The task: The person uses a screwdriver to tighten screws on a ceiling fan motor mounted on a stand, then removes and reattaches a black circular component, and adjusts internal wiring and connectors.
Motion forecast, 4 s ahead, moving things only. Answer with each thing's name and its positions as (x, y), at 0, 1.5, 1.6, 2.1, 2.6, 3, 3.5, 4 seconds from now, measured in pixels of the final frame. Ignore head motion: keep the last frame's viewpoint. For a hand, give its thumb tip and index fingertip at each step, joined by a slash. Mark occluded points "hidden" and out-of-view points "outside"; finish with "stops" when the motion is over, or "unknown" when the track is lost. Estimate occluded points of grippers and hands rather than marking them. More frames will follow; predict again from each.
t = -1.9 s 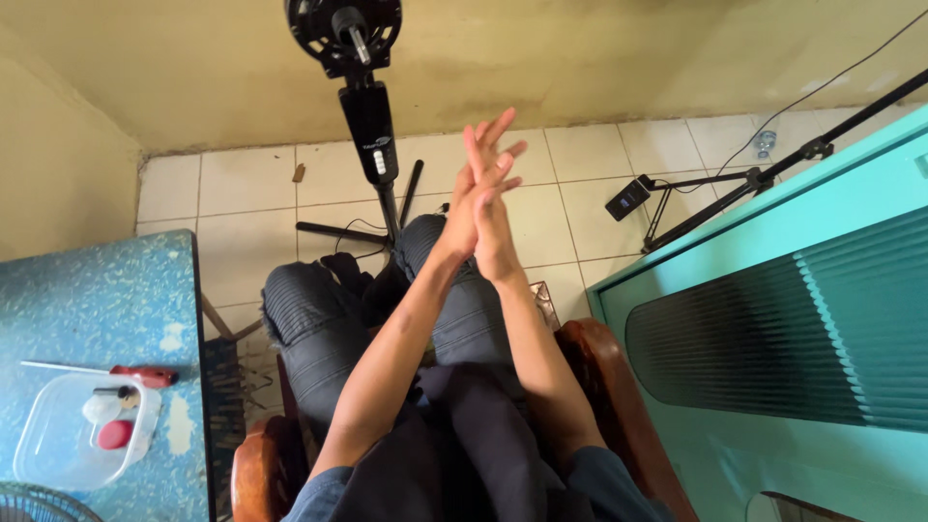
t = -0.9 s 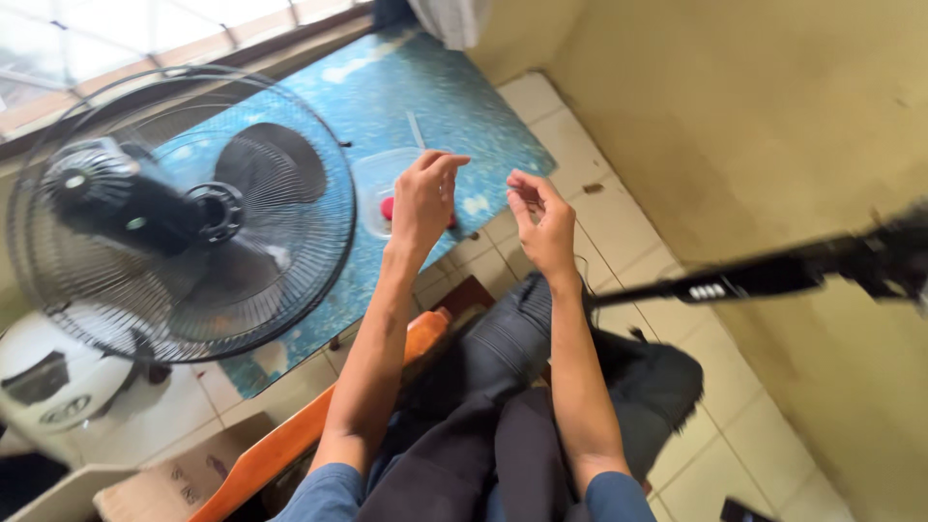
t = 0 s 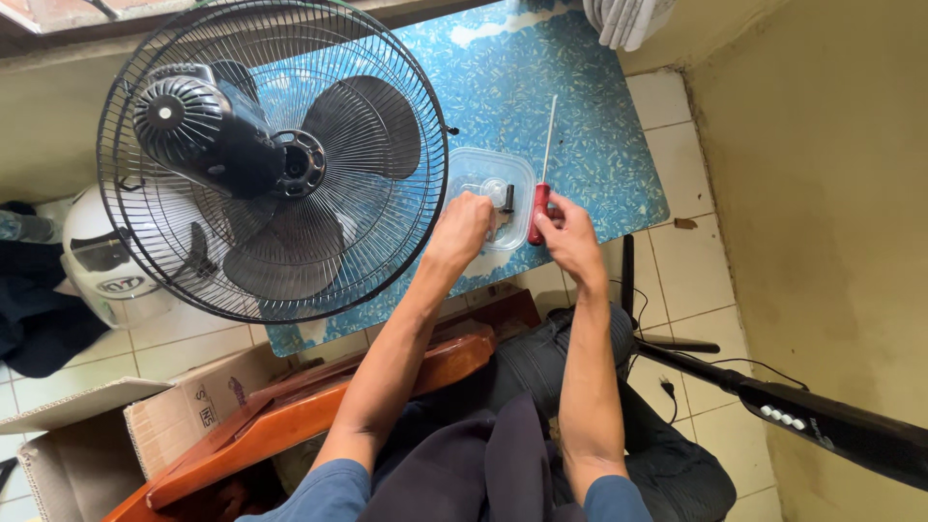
red-handled screwdriver: (542, 181) (559, 191) (558, 190) (572, 176) (590, 177) (615, 211) (771, 346) outside
clear plastic parts container: (486, 199) (486, 199) (486, 199) (513, 168) (493, 147) stops
left hand: (485, 217)/(488, 226) (492, 200)/(497, 196) (495, 200)/(500, 196) (507, 192)/(508, 188) (525, 176)/(531, 174) (572, 208)/(578, 215) (736, 323)/(727, 329) (899, 496)/(883, 490)
right hand: (535, 213)/(533, 194) (538, 190)/(554, 195) (537, 189)/(556, 193) (549, 185)/(563, 172) (569, 188)/(571, 180) (588, 210)/(590, 207) (761, 341)/(752, 340) outside

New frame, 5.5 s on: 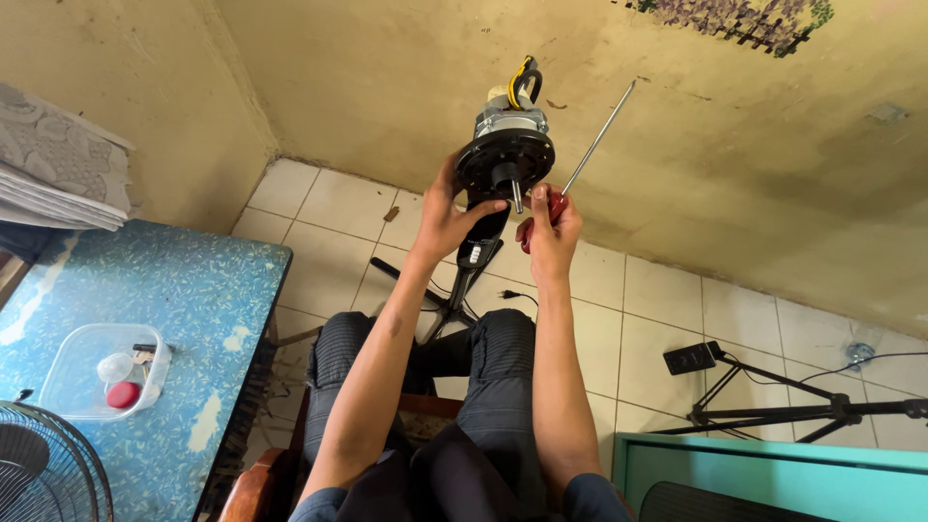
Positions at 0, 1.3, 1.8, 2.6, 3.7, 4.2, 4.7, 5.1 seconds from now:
red-handled screwdriver: (566, 190) (380, 248) (201, 297) (191, 288) (579, 216) (587, 204) (608, 207) (604, 230)
black circular motor cover: (505, 162) (293, 251) (125, 344) (71, 367) (110, 373) stops
silver fan motor with wiring: (510, 122) (510, 122) (510, 122) (510, 122) (505, 133) (522, 145) (531, 157) (524, 160)
left hand: (506, 202)/(474, 147) (281, 272)/(258, 248) (121, 355)/(73, 354) (136, 339)/(97, 327) (502, 152)/(484, 97) (491, 130)/(509, 118) (489, 171)/(489, 145) (527, 194)/(502, 151)
right hand: (542, 187)/(534, 190) (350, 261)/(356, 255) (182, 322)/(194, 325) (173, 311)/(183, 313) (545, 213)/(544, 209) (553, 196)/(572, 181) (575, 198)/(578, 181) (572, 216)/(570, 211)

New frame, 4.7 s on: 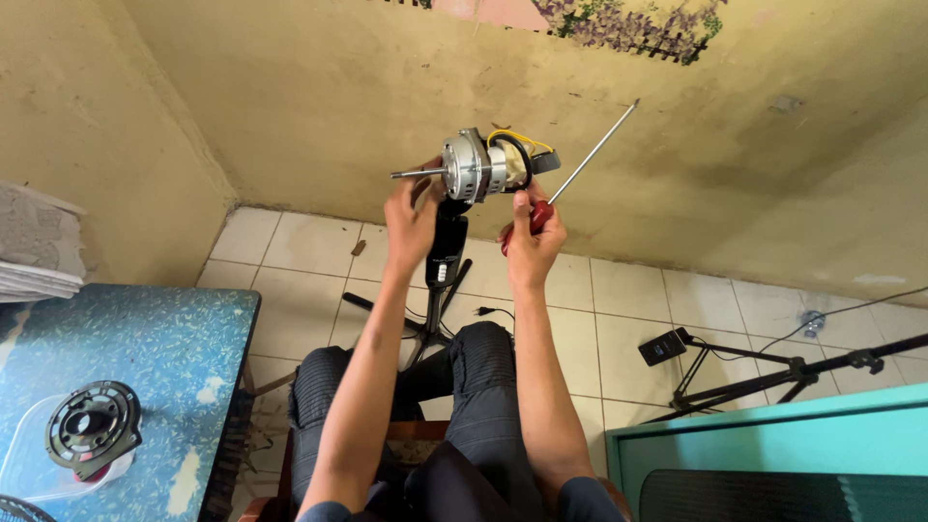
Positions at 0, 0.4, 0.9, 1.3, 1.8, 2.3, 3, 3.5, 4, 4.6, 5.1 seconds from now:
red-handled screwdriver: (552, 200) (552, 221) (528, 227) (521, 231) (517, 231) (511, 230) (536, 220) (540, 214) (531, 264) (519, 238) (498, 232)
silver fan motor with wiring: (478, 165) (470, 168) (465, 169) (462, 175) (462, 175) (463, 174) (471, 174) (470, 174) (470, 174) (447, 143) (440, 156)
left hand: (439, 183)/(436, 159) (476, 199)/(447, 162) (434, 183)/(434, 160) (417, 204)/(414, 197) (427, 218)/(419, 200) (432, 207)/(421, 184) (407, 203)/(408, 195) (429, 205)/(434, 174) (432, 209)/(424, 147) (424, 224)/(443, 207) (379, 170)/(367, 132)
right hand: (521, 196)/(522, 180) (521, 213)/(520, 209) (497, 222)/(492, 227) (488, 227)/(483, 229) (484, 231)/(477, 232) (477, 234)/(471, 237) (498, 219)/(499, 225) (503, 214)/(502, 218) (496, 251)/(492, 251) (482, 229)/(481, 223) (461, 228)/(460, 224)

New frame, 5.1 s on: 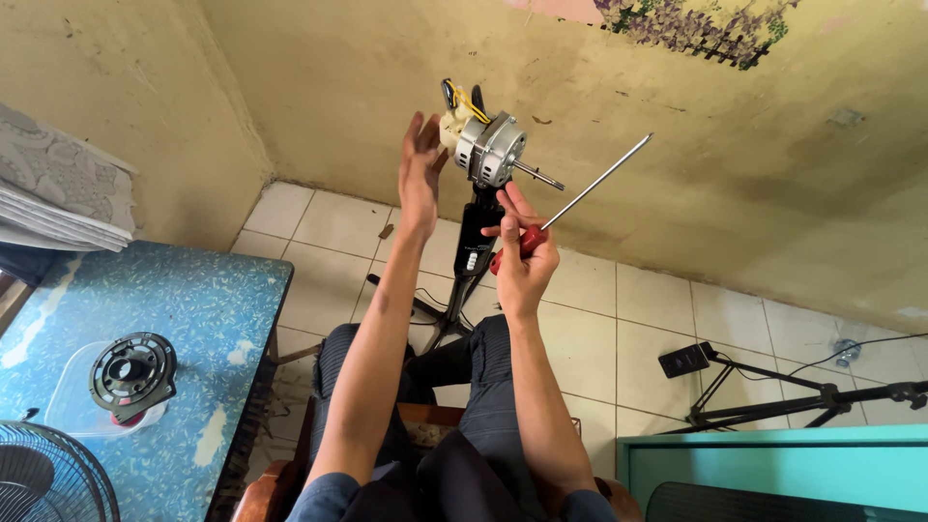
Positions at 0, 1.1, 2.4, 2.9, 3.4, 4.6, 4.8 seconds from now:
red-handled screwdriver: (547, 226) (540, 223) (554, 224) (563, 223) (568, 225) stops
silver fan motor with wiring: (486, 146) (486, 157) (505, 169) stops
left hand: (429, 153)/(420, 115) (443, 184)/(437, 160) (483, 232)/(478, 217) (486, 235)/(480, 217) (487, 237)/(485, 221) (488, 232)/(494, 226) (482, 233)/(492, 231)
right hand: (510, 218)/(508, 214) (506, 214)/(507, 205) (517, 224)/(515, 228) (527, 222)/(519, 223) (533, 220)/(524, 222) (545, 218)/(535, 224) (543, 219)/(531, 225)

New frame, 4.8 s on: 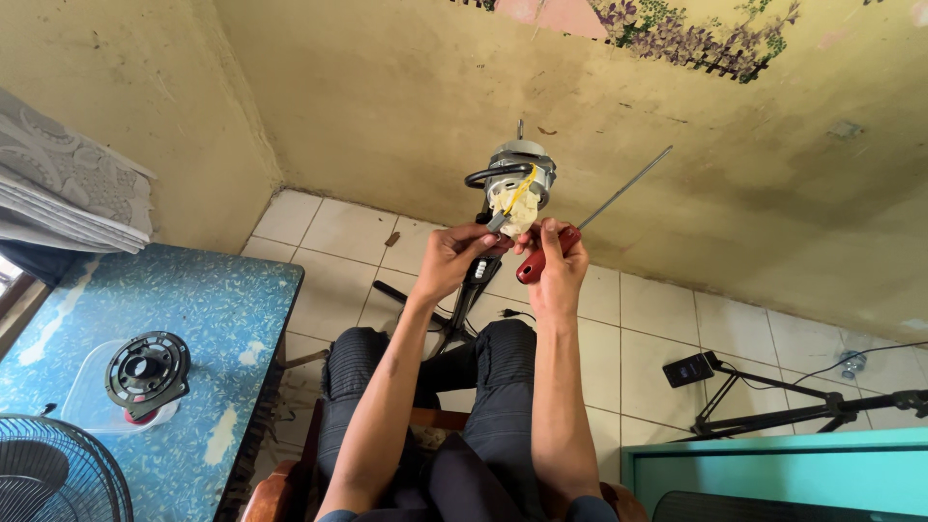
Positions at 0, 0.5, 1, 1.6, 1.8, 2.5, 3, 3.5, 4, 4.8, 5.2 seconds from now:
red-handled screwdriver: (581, 226) (570, 223) (565, 223) (549, 226) (542, 229) (570, 226) (572, 225) (573, 224) (573, 222) (600, 222) (610, 221)
left hand: (491, 237)/(500, 236) (484, 232)/(495, 225) (480, 234)/(493, 222) (467, 230)/(477, 216) (467, 229)/(475, 214) (495, 244)/(492, 237) (496, 241)/(486, 241) (497, 241)/(494, 230) (497, 241)/(494, 233) (486, 232)/(485, 211) (499, 235)/(498, 220)
right hand: (551, 223)/(539, 228) (539, 222)/(526, 226) (535, 222)/(518, 225) (517, 225)/(505, 226) (508, 225)/(499, 228) (532, 228)/(528, 234) (536, 228)/(528, 232) (536, 226)/(528, 227) (537, 226)/(529, 228) (567, 221)/(558, 220) (580, 218)/(573, 219)

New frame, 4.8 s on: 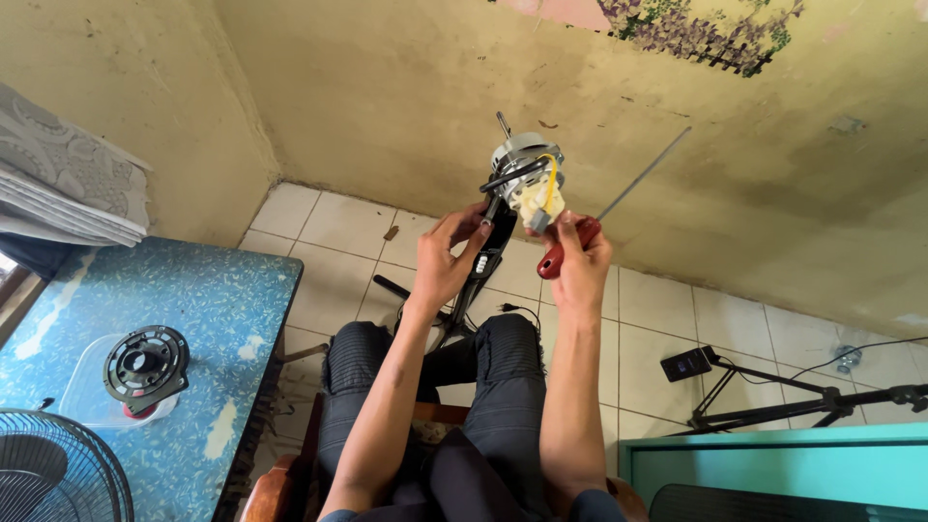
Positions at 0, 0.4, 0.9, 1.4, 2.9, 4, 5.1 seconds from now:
red-handled screwdriver: (600, 218) (610, 216) (590, 218) (588, 219) (557, 222) (587, 237) (570, 234)
left hand: (486, 227)/(484, 206) (498, 230)/(497, 215) (507, 232)/(504, 216) (501, 232)/(501, 224) (472, 217)/(473, 207) (494, 232)/(496, 215) (498, 234)/(497, 212)
right hand: (568, 216)/(558, 215) (580, 213)/(573, 214) (561, 214)/(551, 214) (555, 216)/(546, 216) (529, 218)/(518, 219) (561, 229)/(550, 226) (534, 232)/(530, 236)

